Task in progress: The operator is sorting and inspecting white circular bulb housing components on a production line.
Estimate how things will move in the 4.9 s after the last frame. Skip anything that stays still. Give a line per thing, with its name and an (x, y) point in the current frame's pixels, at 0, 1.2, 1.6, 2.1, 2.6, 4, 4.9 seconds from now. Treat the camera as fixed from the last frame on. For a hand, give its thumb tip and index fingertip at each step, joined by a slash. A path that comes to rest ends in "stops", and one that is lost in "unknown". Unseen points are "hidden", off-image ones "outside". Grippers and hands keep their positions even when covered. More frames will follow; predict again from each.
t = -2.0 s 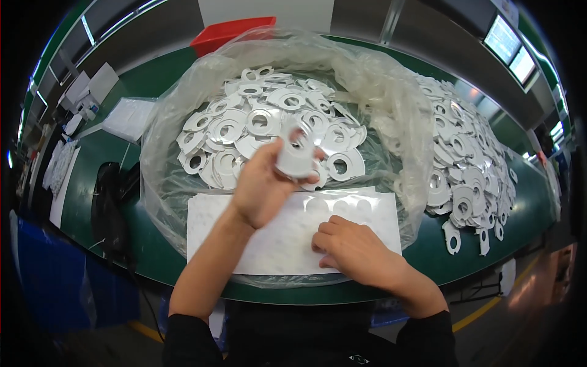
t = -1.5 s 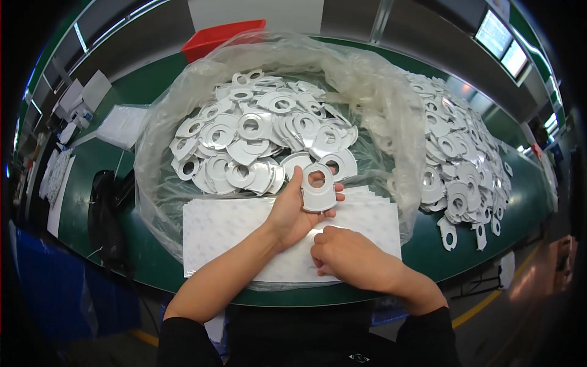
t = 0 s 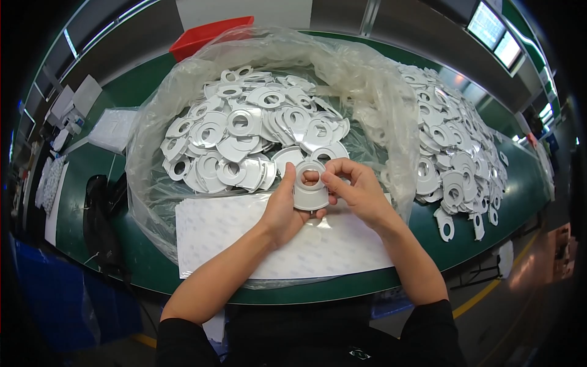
white plastic bulb housing plate: (310, 186) (310, 187) (311, 190) (319, 199) (317, 200) hidden hidden
white plastic bulb housing plate: (243, 124) (243, 124) (243, 124) (243, 124) (243, 124) (248, 127) (292, 176)
translucent ring sticker: (310, 175) (308, 175) (310, 178) (321, 189) (320, 190) hidden hidden
left hand: (288, 162)/(326, 176) (308, 175)/(324, 178) (315, 184)/(324, 182) (295, 164)/(337, 193) (284, 160)/(331, 195) (240, 132)/(239, 123) (268, 157)/(296, 164)
right hand: (325, 177)/(324, 179) (321, 178)/(324, 179) (331, 174)/(328, 168) (322, 182)/(335, 184) (334, 194)/(342, 184) (313, 226)/(316, 206) (323, 221)/(328, 201)

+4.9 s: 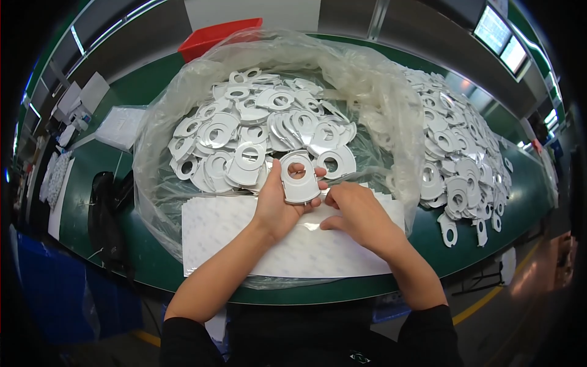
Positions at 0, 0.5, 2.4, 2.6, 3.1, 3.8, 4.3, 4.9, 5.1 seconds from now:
white plastic bulb housing plate: (299, 179) (303, 179) (309, 188) (308, 189) (320, 197) (319, 199) (338, 171) hidden hidden
white plastic bulb housing plate: (249, 157) (249, 157) (249, 157) (249, 157) (249, 157) (249, 157) (249, 157) (253, 158) (259, 148)
translucent ring sticker: hidden (323, 216) (307, 177) (308, 179) (320, 185) (322, 190) hidden hidden hidden
left hand: (275, 159)/(303, 167) (279, 158)/(310, 167) (310, 183)/(318, 181) (310, 184)/(317, 178) (320, 181)/(328, 183) (296, 161)/(329, 179) (298, 158)/(314, 156) (261, 163)/(241, 133) (273, 151)/(248, 120)
right hand: (328, 224)/(334, 204) (329, 227)/(337, 219) (322, 181)/(325, 180) (328, 174)/(329, 168) (329, 176)/(337, 182) (336, 189)/(342, 187) (372, 149)/(370, 161) (325, 220)/(322, 205) (313, 246)/(308, 225)

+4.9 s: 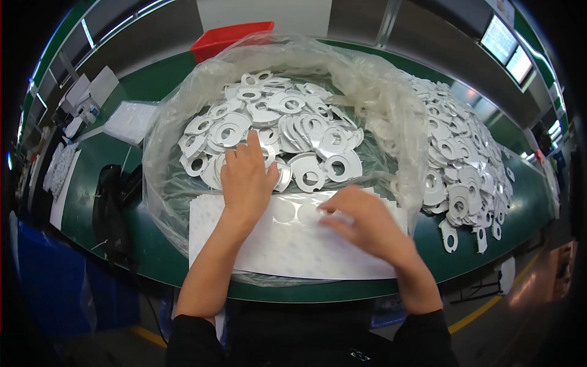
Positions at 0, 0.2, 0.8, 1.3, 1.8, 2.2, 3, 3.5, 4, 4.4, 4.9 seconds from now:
white plastic bulb housing plate: (263, 158) (271, 149) (309, 179) (313, 188) (315, 190) (318, 195) (316, 191) (316, 191) (316, 192) (315, 191) (326, 200)
translucent ring sticker: hidden hidden (316, 221) (352, 166) (338, 167) (354, 165) (317, 181) (316, 181) (316, 181) (315, 181) (326, 191)
left hand: (270, 163)/(253, 133) (284, 152)/(261, 121) (285, 159)/(319, 166) (307, 164)/(325, 177) (283, 160)/(332, 179) (280, 165)/(337, 184) (285, 162)/(335, 180) (285, 161)/(333, 181) (319, 183)/(332, 186) (319, 185)/(323, 173) (330, 197)/(335, 176)
right hand: (331, 221)/(329, 206) (318, 246)/(314, 226) (323, 244)/(323, 237) (367, 172)/(374, 167) (353, 170)/(360, 159) (370, 171)/(380, 160) (334, 184)/(341, 175) (333, 184)/(339, 177) (332, 185)/(337, 177) (351, 181)/(349, 164) (340, 185)/(341, 188)

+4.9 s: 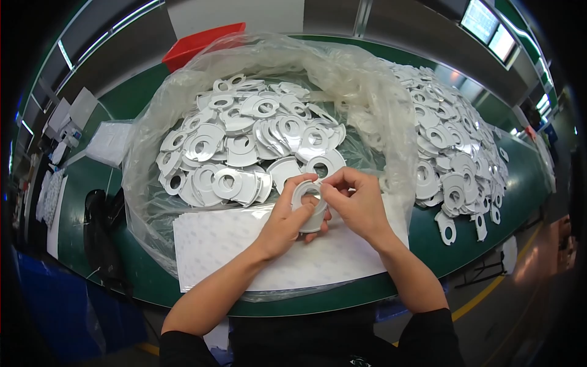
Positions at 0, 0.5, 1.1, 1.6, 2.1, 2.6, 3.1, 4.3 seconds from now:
white plastic bulb housing plate: (233, 184) (233, 184) (233, 184) (241, 186) (246, 179) (271, 183) (279, 184) (293, 196)
translucent ring sticker: hidden hidden hidden hidden hidden hidden (303, 222) (294, 186)
left hand: (313, 203)/(317, 179) (284, 175)/(313, 174) (293, 175)/(321, 178) (236, 199)/(234, 177) (234, 182)/(228, 174) (232, 156)/(267, 169) (248, 166)/(281, 170) (265, 169)/(304, 188)
right hand: (322, 189)/(325, 192) (314, 205)/(335, 195) (324, 189)/(334, 194) (416, 131)/(412, 121) (307, 227)/(311, 212) (309, 231)/(311, 213) (310, 233)/(315, 225) (311, 194)/(312, 195)

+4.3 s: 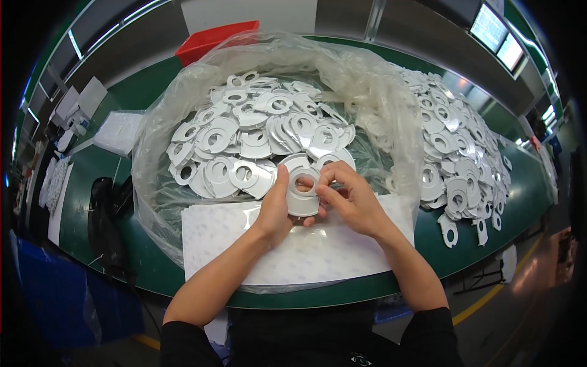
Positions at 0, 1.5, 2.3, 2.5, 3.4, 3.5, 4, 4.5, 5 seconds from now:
white plastic bulb housing plate: (303, 192) (300, 190) (310, 195) stops
translucent ring sticker: (305, 182) (300, 179) (309, 185) (313, 187) stops
left hand: (277, 164)/(314, 184) (301, 185)/(310, 174) (310, 187)/(318, 179) (311, 189)/(319, 178) (315, 192)/(323, 182) (314, 192)/(323, 181) (312, 191)/(319, 178) (283, 168)/(325, 178) (281, 165)/(326, 179)
right hand: (321, 190)/(322, 191) (324, 183)/(321, 173) (323, 181)/(325, 177) (319, 186)/(322, 173) (329, 183)/(322, 176) (330, 184)/(322, 176) (331, 193)/(319, 176) (317, 202)/(315, 178) (323, 179)/(321, 181)

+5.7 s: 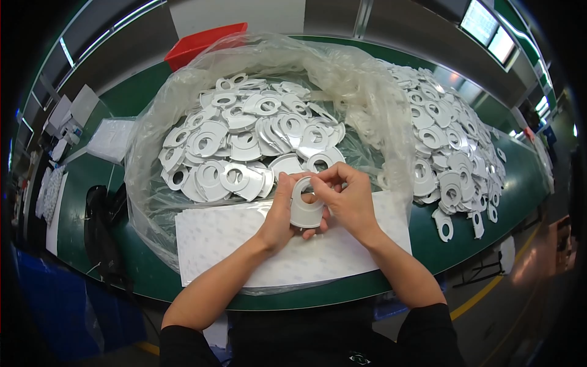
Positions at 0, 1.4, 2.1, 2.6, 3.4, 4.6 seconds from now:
white plastic bulb housing plate: (235, 177) (297, 195) (302, 193) (302, 192) (301, 193) (307, 199)
left hand: (277, 168)/(320, 180) (274, 163)/(309, 175) (280, 169)/(315, 180) (280, 170)/(314, 184) (278, 169)/(311, 184) (308, 186)/(318, 193)
right hand: (317, 180)/(316, 181) (312, 270)/(312, 262) (326, 181)/(326, 183) (317, 182)/(315, 185) (314, 183)/(315, 186) (322, 183)/(322, 186)

